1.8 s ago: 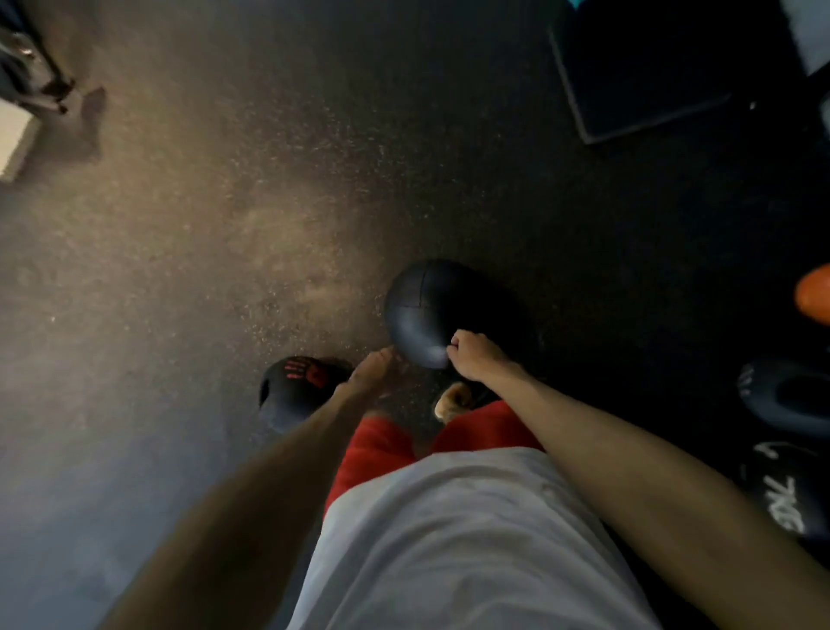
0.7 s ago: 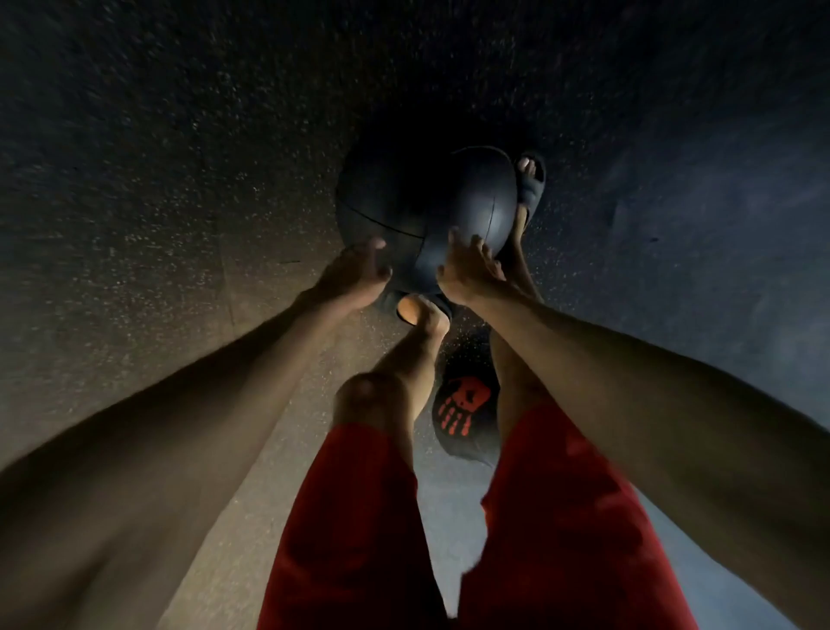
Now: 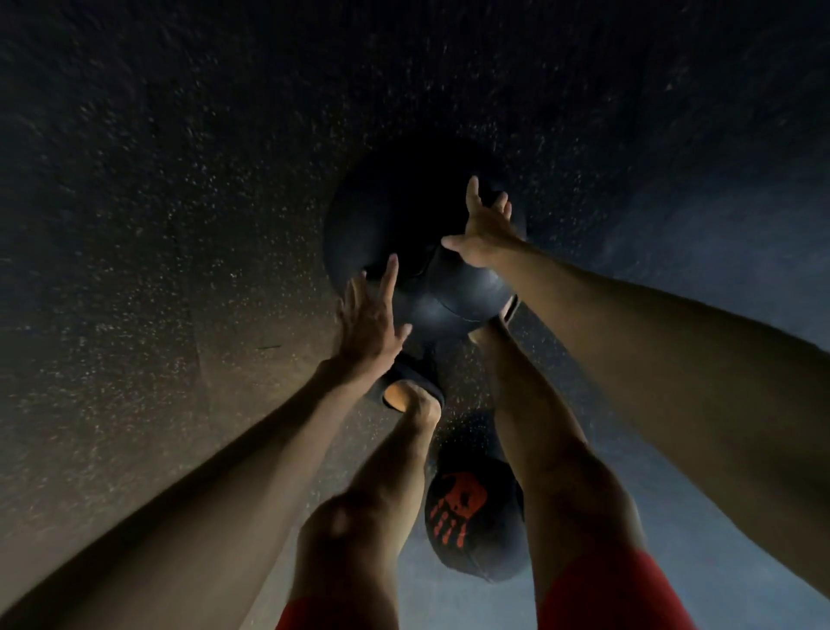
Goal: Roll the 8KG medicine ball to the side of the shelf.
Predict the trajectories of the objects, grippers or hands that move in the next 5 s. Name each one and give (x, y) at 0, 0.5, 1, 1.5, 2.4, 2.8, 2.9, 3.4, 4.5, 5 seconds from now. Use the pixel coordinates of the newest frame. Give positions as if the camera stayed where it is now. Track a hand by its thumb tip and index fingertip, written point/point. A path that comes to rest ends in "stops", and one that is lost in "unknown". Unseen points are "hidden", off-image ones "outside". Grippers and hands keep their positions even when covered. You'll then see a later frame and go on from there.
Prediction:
large black 8KG medicine ball with red tag: (425, 238) (449, 181) (460, 116) (465, 54) outside outside outside outside outside outside
left hand: (412, 323)/(390, 251) (460, 192)/(436, 107) (478, 120)/(425, 57) (497, 33)/outside outside outside outside outside outside outside
right hand: (445, 237)/(478, 174) (478, 232)/(517, 172) (468, 122)/(525, 53) outside outside outside outside outside outside outside

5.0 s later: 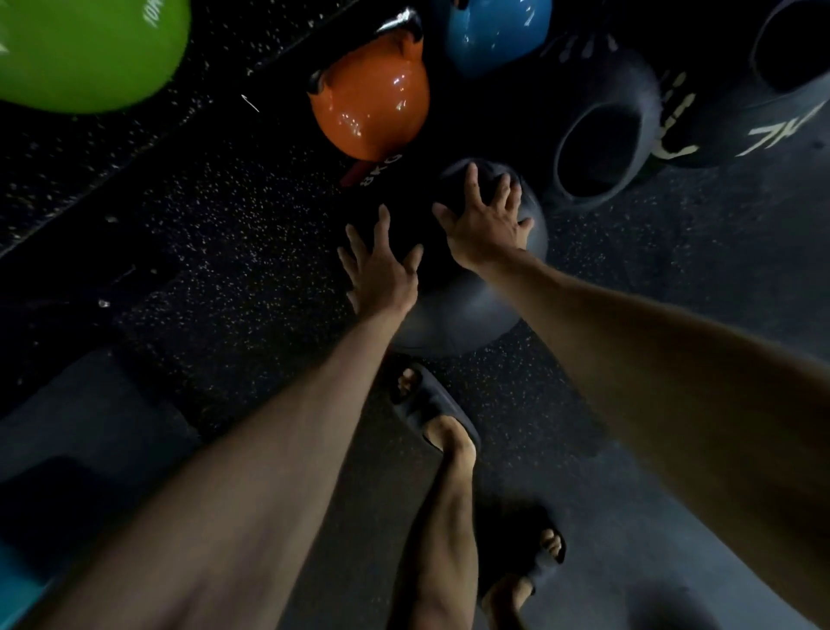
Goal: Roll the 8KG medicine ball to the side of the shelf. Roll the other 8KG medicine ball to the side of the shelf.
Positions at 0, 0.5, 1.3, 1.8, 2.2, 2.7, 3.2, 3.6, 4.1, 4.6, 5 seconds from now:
left hand: (417, 245)/(380, 207) (594, 592)/(569, 540) outside outside outside outside outside outside outside outside outside
right hand: (441, 207)/(476, 167) (673, 572)/(652, 563) outside outside outside outside outside outside outside outside outside

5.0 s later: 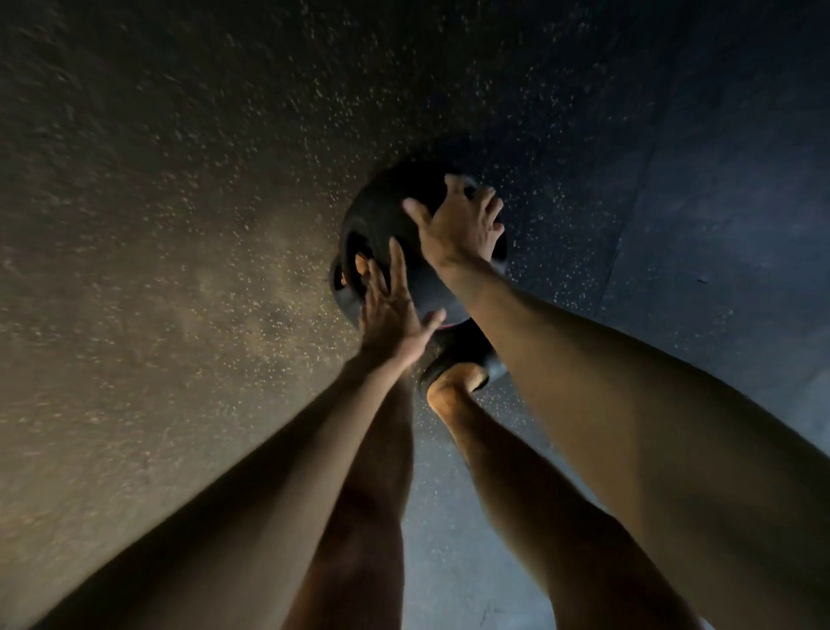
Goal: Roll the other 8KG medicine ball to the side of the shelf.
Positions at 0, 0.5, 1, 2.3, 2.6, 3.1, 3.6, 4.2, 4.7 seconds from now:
black handled medicine ball with red handprint: (423, 244) (396, 164) (361, 70) outside outside outside outside outside outside
left hand: (443, 304)/(388, 238) (375, 130)/(348, 92) (357, 94)/(284, 10) outside outside outside outside outside unknown
right hand: (413, 198)/(453, 171) (400, 217)/(438, 128) outside outside outside outside outside outside unknown

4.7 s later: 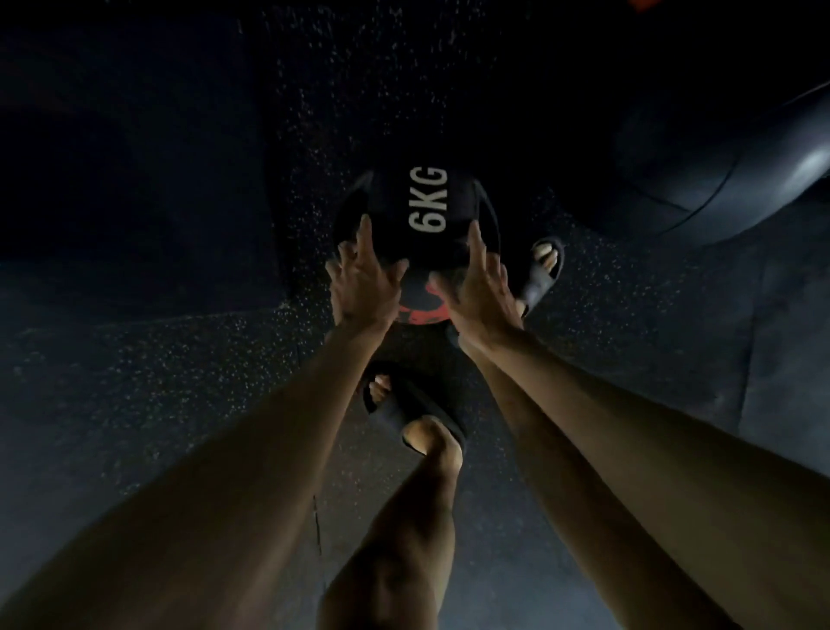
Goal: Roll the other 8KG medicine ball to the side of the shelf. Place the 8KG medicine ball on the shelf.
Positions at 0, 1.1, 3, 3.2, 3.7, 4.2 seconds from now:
black handled medicine ball with red handprint: (416, 242) (447, 51) hidden hidden hidden hidden
left hand: (403, 255)/(360, 214) outside/(368, 9) unknown
right hand: (433, 271)/(477, 223) (521, 86)/(524, 48) unknown

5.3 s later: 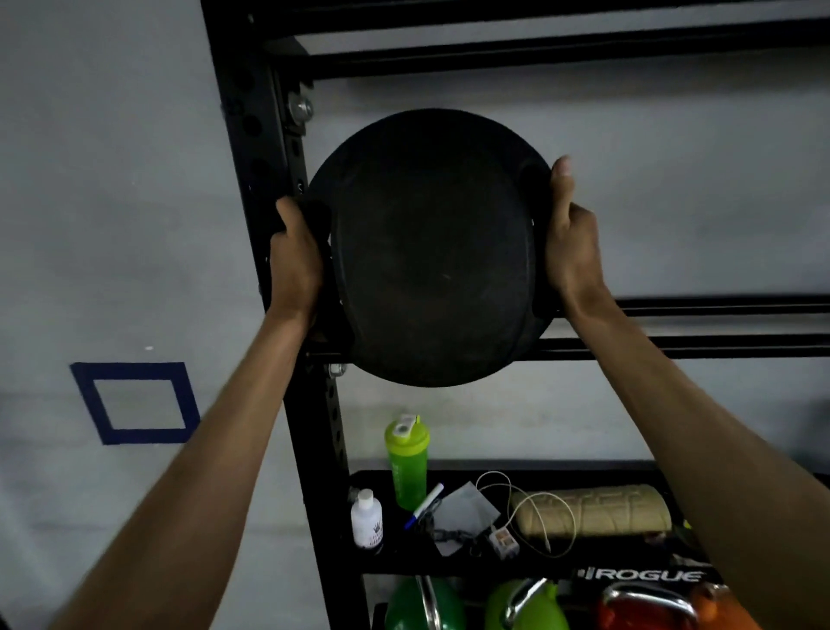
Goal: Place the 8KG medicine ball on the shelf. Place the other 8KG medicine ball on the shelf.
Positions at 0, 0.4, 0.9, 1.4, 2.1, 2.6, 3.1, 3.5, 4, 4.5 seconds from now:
black handled medicine ball with red handprint: (433, 247) (418, 239) (403, 243) (399, 250) (398, 259) stops
left hand: (292, 189)/(329, 233) (294, 197)/(325, 225) (275, 220)/(296, 230) (275, 210)/(288, 227) (307, 206)/(304, 223) (326, 300)/(313, 290) (479, 569)/(477, 564) outside outside outside
right hand: (560, 169)/(521, 246) (515, 177)/(487, 238) (486, 184)/(464, 223) (479, 193)/(450, 217) (469, 202)/(439, 245) (498, 291)/(492, 291) (585, 578)/(585, 590) outside outside outside

